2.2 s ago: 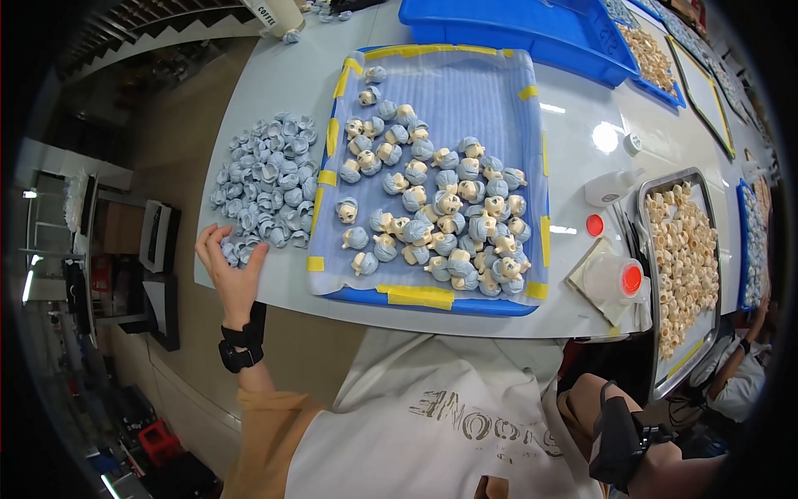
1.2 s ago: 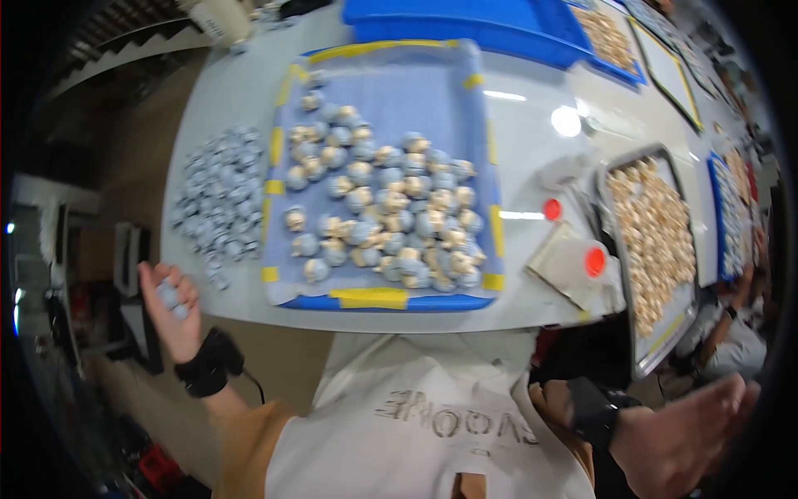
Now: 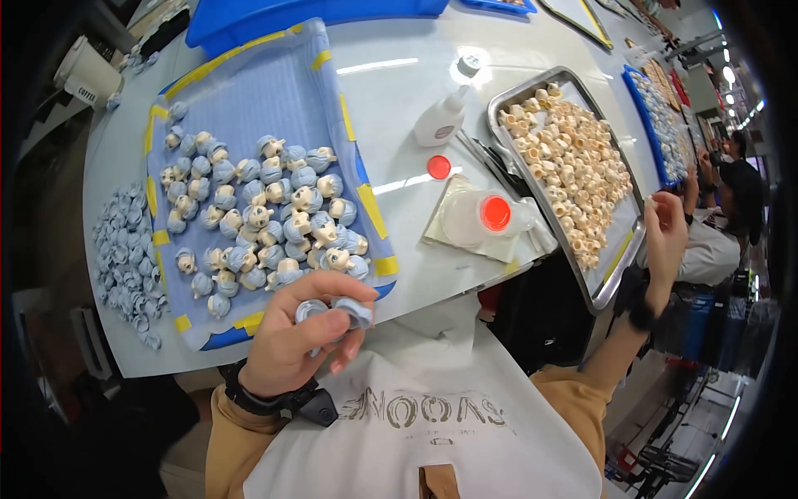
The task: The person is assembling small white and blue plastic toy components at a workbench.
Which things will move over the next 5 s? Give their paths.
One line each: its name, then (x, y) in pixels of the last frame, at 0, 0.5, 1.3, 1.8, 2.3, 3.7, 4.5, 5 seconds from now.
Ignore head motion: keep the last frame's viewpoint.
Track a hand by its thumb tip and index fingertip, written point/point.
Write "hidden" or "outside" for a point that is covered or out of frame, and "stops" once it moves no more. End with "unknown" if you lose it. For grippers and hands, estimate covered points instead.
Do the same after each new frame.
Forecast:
bunch of blue doll hair pieces: (332, 314) (334, 325) (345, 326) (288, 303) (286, 303) (346, 345) (326, 336) (197, 333)
cream doll head: (651, 203) (393, 330) (394, 327) (524, 217) (499, 210) (415, 337) (381, 329) (344, 297)
left hand: (337, 316)/(367, 294) (363, 322)/(384, 296) (366, 333)/(393, 302) (277, 282)/(318, 243) (285, 305)/(314, 254) (398, 359)/(403, 310) (362, 329)/(381, 323) (230, 336)/(244, 291)
right hand: (650, 212)/(654, 203) (399, 346)/(398, 319) (397, 344)/(399, 305) (527, 235)/(540, 206) (501, 219)/(511, 201) (417, 357)/(426, 318) (367, 342)/(381, 302) (335, 324)/(338, 275)

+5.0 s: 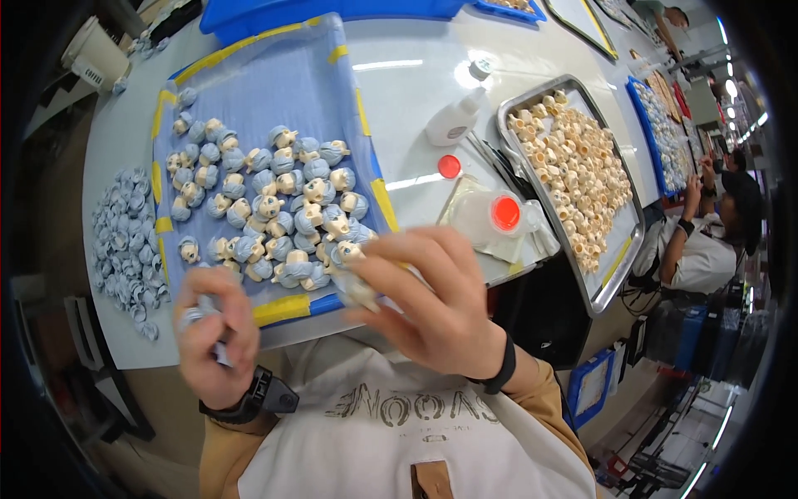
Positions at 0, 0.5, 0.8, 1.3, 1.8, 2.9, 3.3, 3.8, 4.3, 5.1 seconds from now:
bunch of blue doll hair pieces: (203, 324) (314, 351) (339, 344) (337, 356) (357, 347) (344, 320) (339, 315) (348, 316) (368, 314) (347, 311)
cream doll head: hidden hidden hidden (384, 357) (407, 341) (505, 213) (506, 216) (512, 216) (512, 257) (399, 318)
left hand: (238, 328)/(252, 282) (302, 357)/(343, 334) (356, 351)/(377, 328) (363, 360)/(400, 336) (371, 348)/(407, 319) (361, 335)/(371, 285) (348, 324)/(367, 286) (359, 324)/(372, 286) (380, 322)/(392, 288) (377, 304)/(400, 303)
right hand: (345, 316)/(350, 266) (622, 246)/(629, 232) (604, 254)/(609, 240) (406, 366)/(391, 354) (423, 345)/(421, 327) (512, 221)/(514, 197) (515, 222)/(524, 205) (519, 226)/(528, 203) (506, 274)/(524, 243) (398, 332)/(402, 289)

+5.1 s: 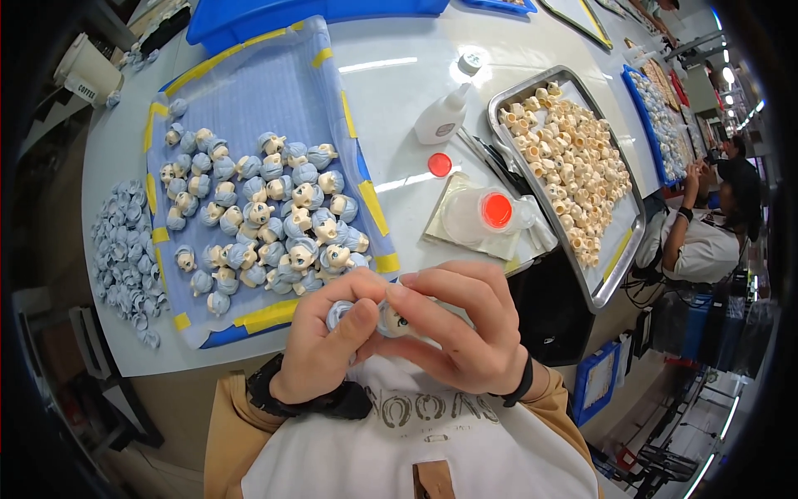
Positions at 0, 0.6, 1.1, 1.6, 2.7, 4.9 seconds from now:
bunch of blue doll hair pieces: (340, 316) (346, 327) (278, 347) (318, 335) (233, 312) (354, 332)
cream doll head: (395, 321) (401, 332) (365, 330) (365, 331) (301, 256) (301, 256)
left hand: (369, 308)/(395, 306) (368, 305)/(394, 311) (252, 316)/(301, 346) (333, 341)/(358, 303) (206, 271)/(259, 261) (358, 338)/(382, 292)
right hand: (394, 335)/(394, 293) (387, 352)/(388, 302) (356, 352)/(351, 300) (365, 355)/(332, 298) (540, 282)/(555, 233) (517, 253)/(529, 216)

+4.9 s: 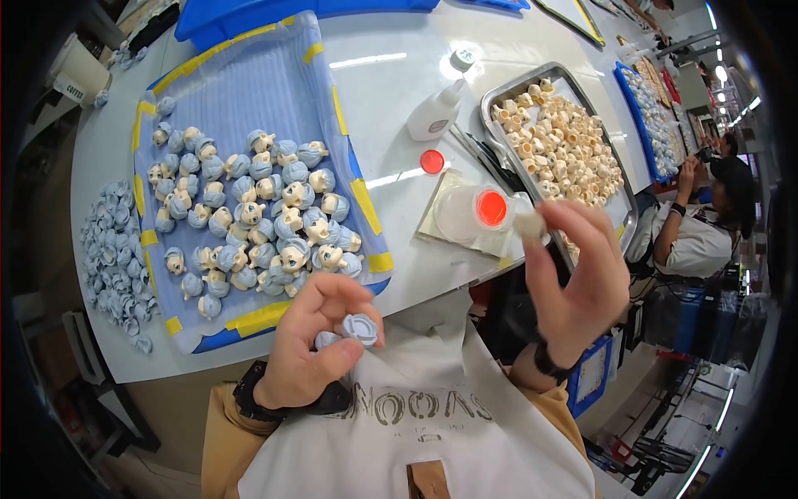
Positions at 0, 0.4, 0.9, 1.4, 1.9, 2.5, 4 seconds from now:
bunch of blue doll hair pieces: (349, 333) (334, 315) (352, 329) (354, 318) (360, 320) (334, 332) (329, 343)
cream doll head: (529, 225) (500, 211) (499, 205) (516, 209) (418, 324) (387, 330) (384, 335)
left hand: (354, 340)/(376, 291) (323, 312)/(354, 270) (354, 344)/(374, 300) (348, 330)/(367, 283) (373, 335)/(375, 293) (367, 337)/(367, 302) (366, 360)/(354, 308)
right hand: (512, 251)/(526, 214) (511, 225)/(507, 199) (507, 219)/(507, 198) (517, 226)/(530, 201) (428, 330)/(431, 312) (389, 358)/(380, 306) (391, 347)/(362, 312)

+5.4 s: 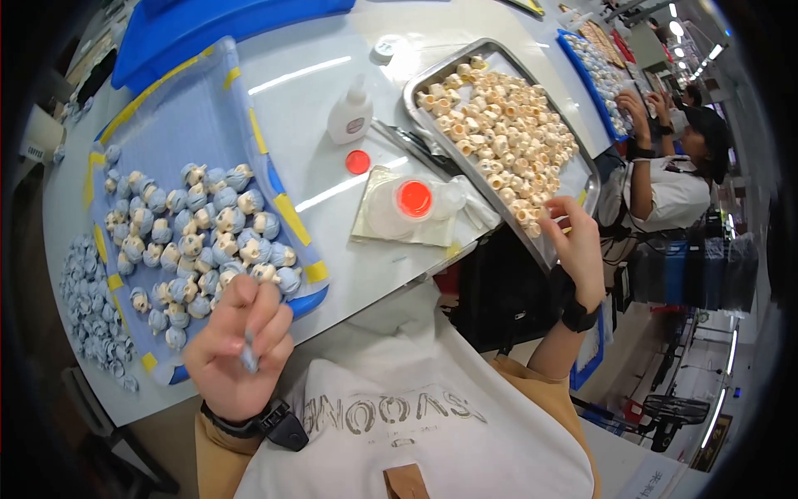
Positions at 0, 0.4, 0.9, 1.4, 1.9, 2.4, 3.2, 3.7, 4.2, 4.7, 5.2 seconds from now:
bunch of blue doll hair pieces: (248, 356) (250, 361) (264, 360) (284, 340) (301, 315) (304, 328) (309, 325) (306, 323) (303, 325) (292, 336) (290, 333)
cream doll head: hidden hidden (547, 219) (515, 239) (453, 276) (333, 338) (432, 204) (437, 206) (351, 333) (343, 339) (333, 334)
left hand: (229, 337)/(244, 292) (252, 302)/(272, 358) (243, 295)/(263, 352) (260, 298)/(293, 322) (292, 324)/(308, 280) (314, 342)/(328, 300) (306, 340)/(322, 298) (305, 345)/(316, 294) (320, 350)/(317, 295) (329, 359)/(325, 313) (313, 342)/(308, 279)
right hand: (550, 220)/(553, 207) (550, 219)/(554, 208) (553, 224)/(556, 210) (365, 404)/(307, 387) (369, 348)/(337, 331) (339, 361)/(324, 325) (445, 215)/(433, 188) (449, 220)/(442, 196) (368, 342)/(351, 315) (357, 355)/(334, 323) (340, 348)/(303, 307)

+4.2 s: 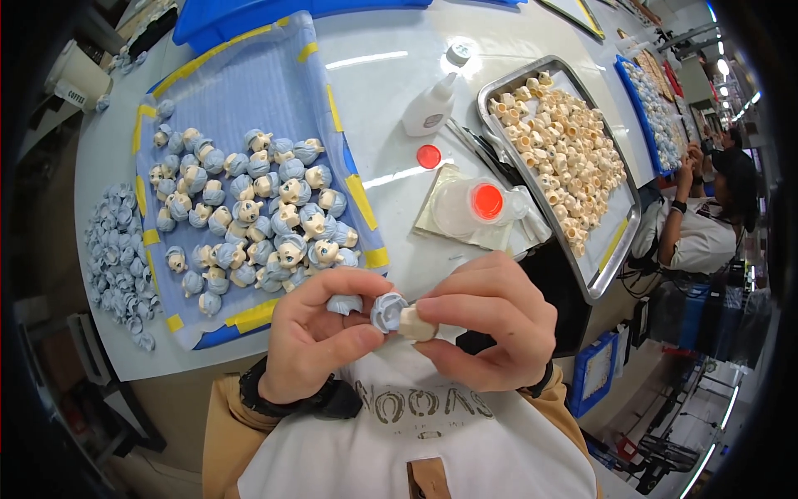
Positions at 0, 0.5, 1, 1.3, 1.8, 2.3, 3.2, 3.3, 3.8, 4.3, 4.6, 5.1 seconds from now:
bunch of blue doll hair pieces: (362, 308) (347, 318) (344, 314) (343, 318) (345, 316) (343, 321) (359, 340) (360, 328) (387, 337) (378, 336) (376, 335) (379, 328)
cream doll head: (416, 322) (400, 327) (392, 321) (392, 325) (388, 326) (386, 328) hidden hidden hidden hidden hidden hidden
cream doll head: hidden hidden hidden hidden hidden hidden (577, 252) (577, 249) (401, 342) (414, 342) (402, 330) hidden
left hand: (376, 335)/(381, 280) (381, 346)/(385, 299) (370, 327)/(369, 263) (368, 332)/(366, 260) (360, 326)/(365, 256) (356, 328)/(370, 265) (356, 348)/(393, 327) (360, 337)/(395, 309) (379, 348)/(406, 316) (365, 338)/(396, 312) (361, 336)/(400, 312) (369, 335)/(395, 292)
right hand: (427, 333)/(426, 304) (410, 344)/(400, 310) (395, 336)/(374, 290) (397, 345)/(370, 304) (398, 344)/(369, 301) (397, 344)/(366, 306) (583, 255)/(591, 249) (581, 253)/(588, 248) (402, 354)/(405, 326) (408, 357)/(407, 318) (405, 333)/(402, 309) (484, 290)/(484, 263)

